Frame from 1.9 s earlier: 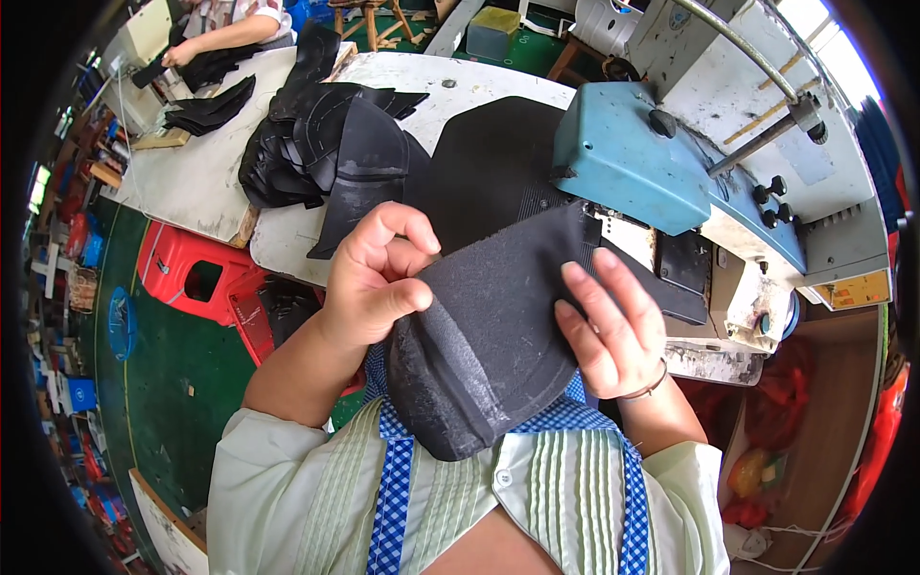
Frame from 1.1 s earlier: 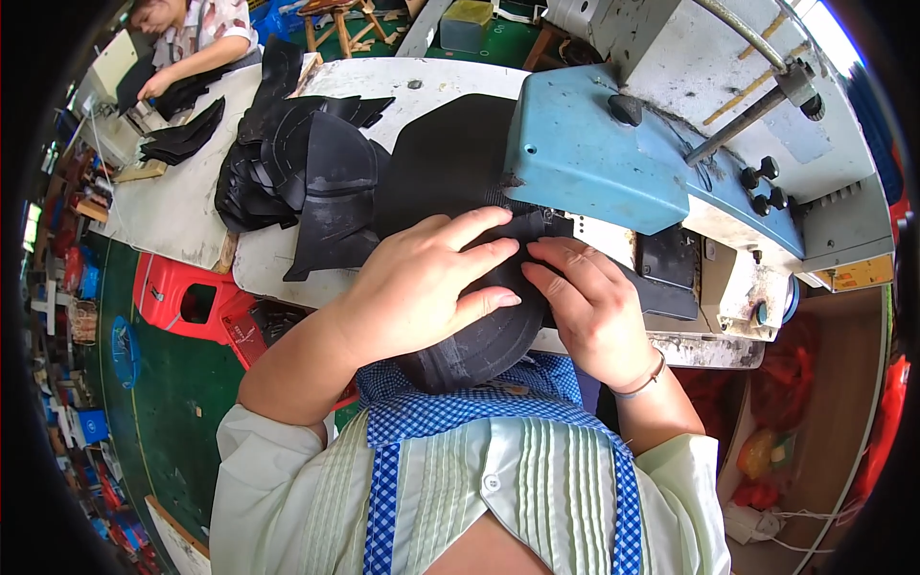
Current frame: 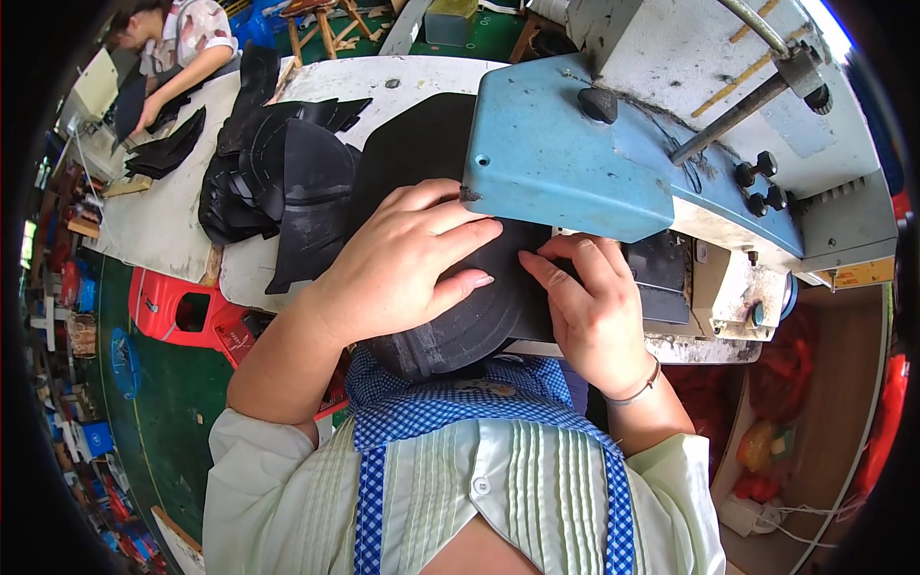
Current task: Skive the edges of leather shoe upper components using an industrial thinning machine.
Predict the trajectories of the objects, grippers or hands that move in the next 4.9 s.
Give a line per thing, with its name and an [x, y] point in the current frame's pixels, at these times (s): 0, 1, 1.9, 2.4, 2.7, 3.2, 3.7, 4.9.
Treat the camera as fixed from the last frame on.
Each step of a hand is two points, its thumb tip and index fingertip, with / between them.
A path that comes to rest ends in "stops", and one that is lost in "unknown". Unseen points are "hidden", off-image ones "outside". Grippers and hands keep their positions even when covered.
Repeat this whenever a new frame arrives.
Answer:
black leather shoe upper with taped seam: [457, 309] [461, 282] [457, 271] [445, 247] [442, 245] [436, 223] [412, 195] [456, 350]
black leather shoe upper with taped seam: [315, 197] [315, 197] [315, 197] [315, 197] [315, 197] [315, 197] [315, 197] [275, 157]
left hand: [473, 277]/[492, 229] [469, 243]/[485, 200] [484, 269]/[483, 255] [494, 274]/[496, 235] [496, 263]/[511, 210] [492, 235]/[491, 191] [447, 197]/[453, 153] [228, 172]/[222, 164]
right hand: [549, 290]/[532, 253] [553, 283]/[528, 243] [549, 278]/[531, 244] [549, 281]/[530, 241] [554, 276]/[527, 234] [559, 279]/[525, 228] [557, 272]/[546, 246] [526, 354]/[512, 341]

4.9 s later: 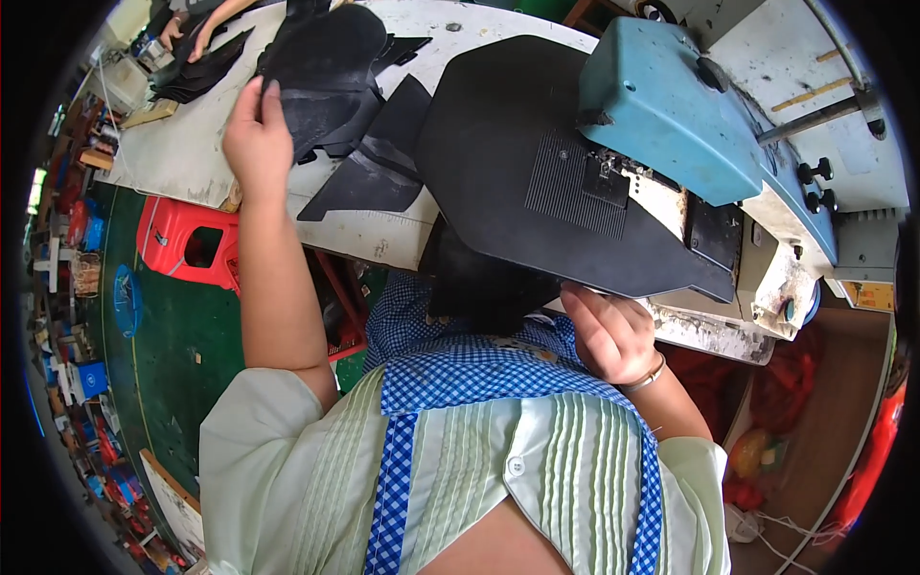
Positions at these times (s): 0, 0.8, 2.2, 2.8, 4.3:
black leather shoe upper with taped seam: [322, 83] [487, 273] [515, 258] [513, 242] [515, 209]
left hand: [273, 90]/[265, 83] [451, 235]/[478, 193] [532, 233]/[558, 186] [537, 201]/[556, 162] [546, 201]/[561, 183]
right hand: [577, 311]/[569, 293] [581, 281]/[572, 246] [630, 229]/[608, 188] stops

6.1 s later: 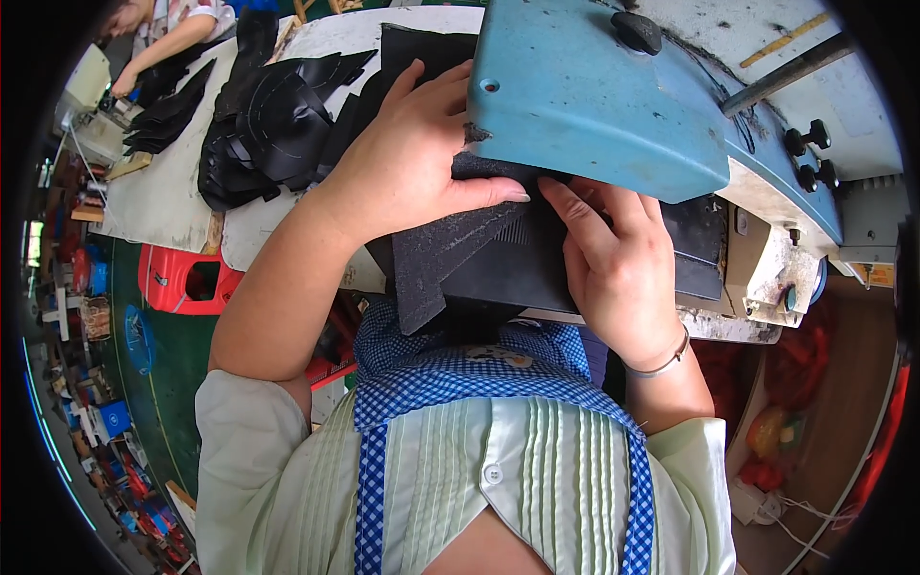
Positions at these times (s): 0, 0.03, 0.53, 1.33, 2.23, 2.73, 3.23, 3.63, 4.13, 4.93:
black leather shoe upper with taped seam: [446, 180] [447, 177] [436, 148] [388, 281] [471, 326] stops
black leather shoe upper with taped seam: [341, 134] [341, 134] [341, 134] [341, 134] [261, 149] [374, 333] [446, 315] [455, 295] [465, 274] [460, 256]
left hand: [508, 204]/[515, 131] [507, 202]/[515, 129] [501, 147]/[500, 84] [309, 215]/[307, 195] [231, 136]/[224, 135] [269, 313]/[300, 174] [454, 281]/[459, 217] [477, 254]/[493, 201] [484, 235]/[501, 186] [484, 192]/[501, 161]
right hand: [587, 227]/[548, 176] [587, 227]/[548, 176] [592, 223]/[559, 181] [466, 335]/[436, 313] [567, 327]/[559, 317] [488, 281]/[470, 267] [513, 306]/[492, 272] [561, 253]/[533, 208] [570, 240]/[543, 203] [572, 237]/[545, 202]

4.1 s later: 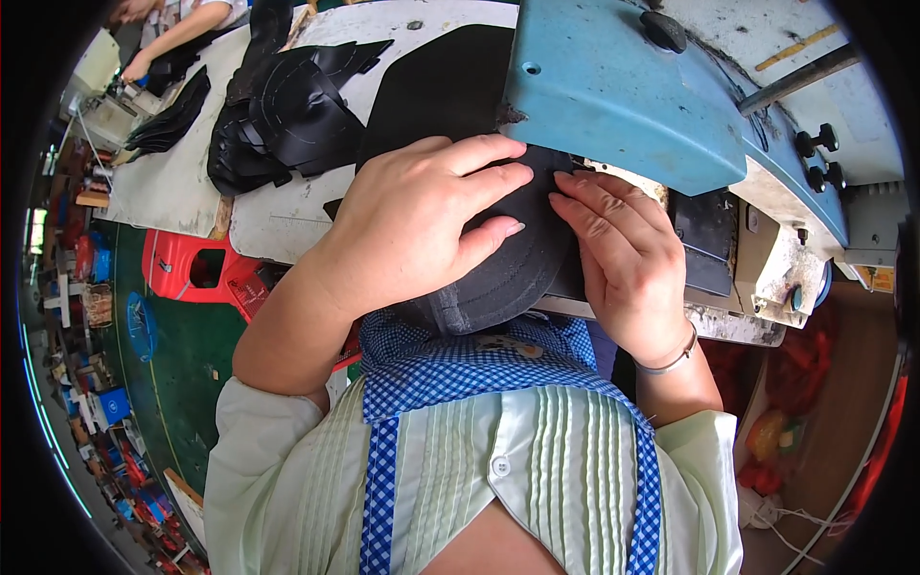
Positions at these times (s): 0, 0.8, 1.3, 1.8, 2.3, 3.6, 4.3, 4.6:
black leather shoe upper with taped seam: [482, 262] [478, 243] [478, 235] [471, 219] [477, 212] [470, 179] [431, 138] [437, 215]
left hand: [502, 223]/[520, 176] [503, 180]/[521, 151] [497, 194]/[520, 155] [497, 215]/[516, 181] [515, 201]/[526, 188] [520, 169]/[526, 128] [463, 116]/[465, 72] [446, 250]/[465, 214]
right hand: [586, 231]/[561, 194] [587, 228]/[563, 192] [580, 232]/[567, 199] [591, 225]/[568, 192] [591, 222]/[568, 187] [599, 223]/[570, 168] [604, 219]/[591, 186] [535, 293]/[520, 196]

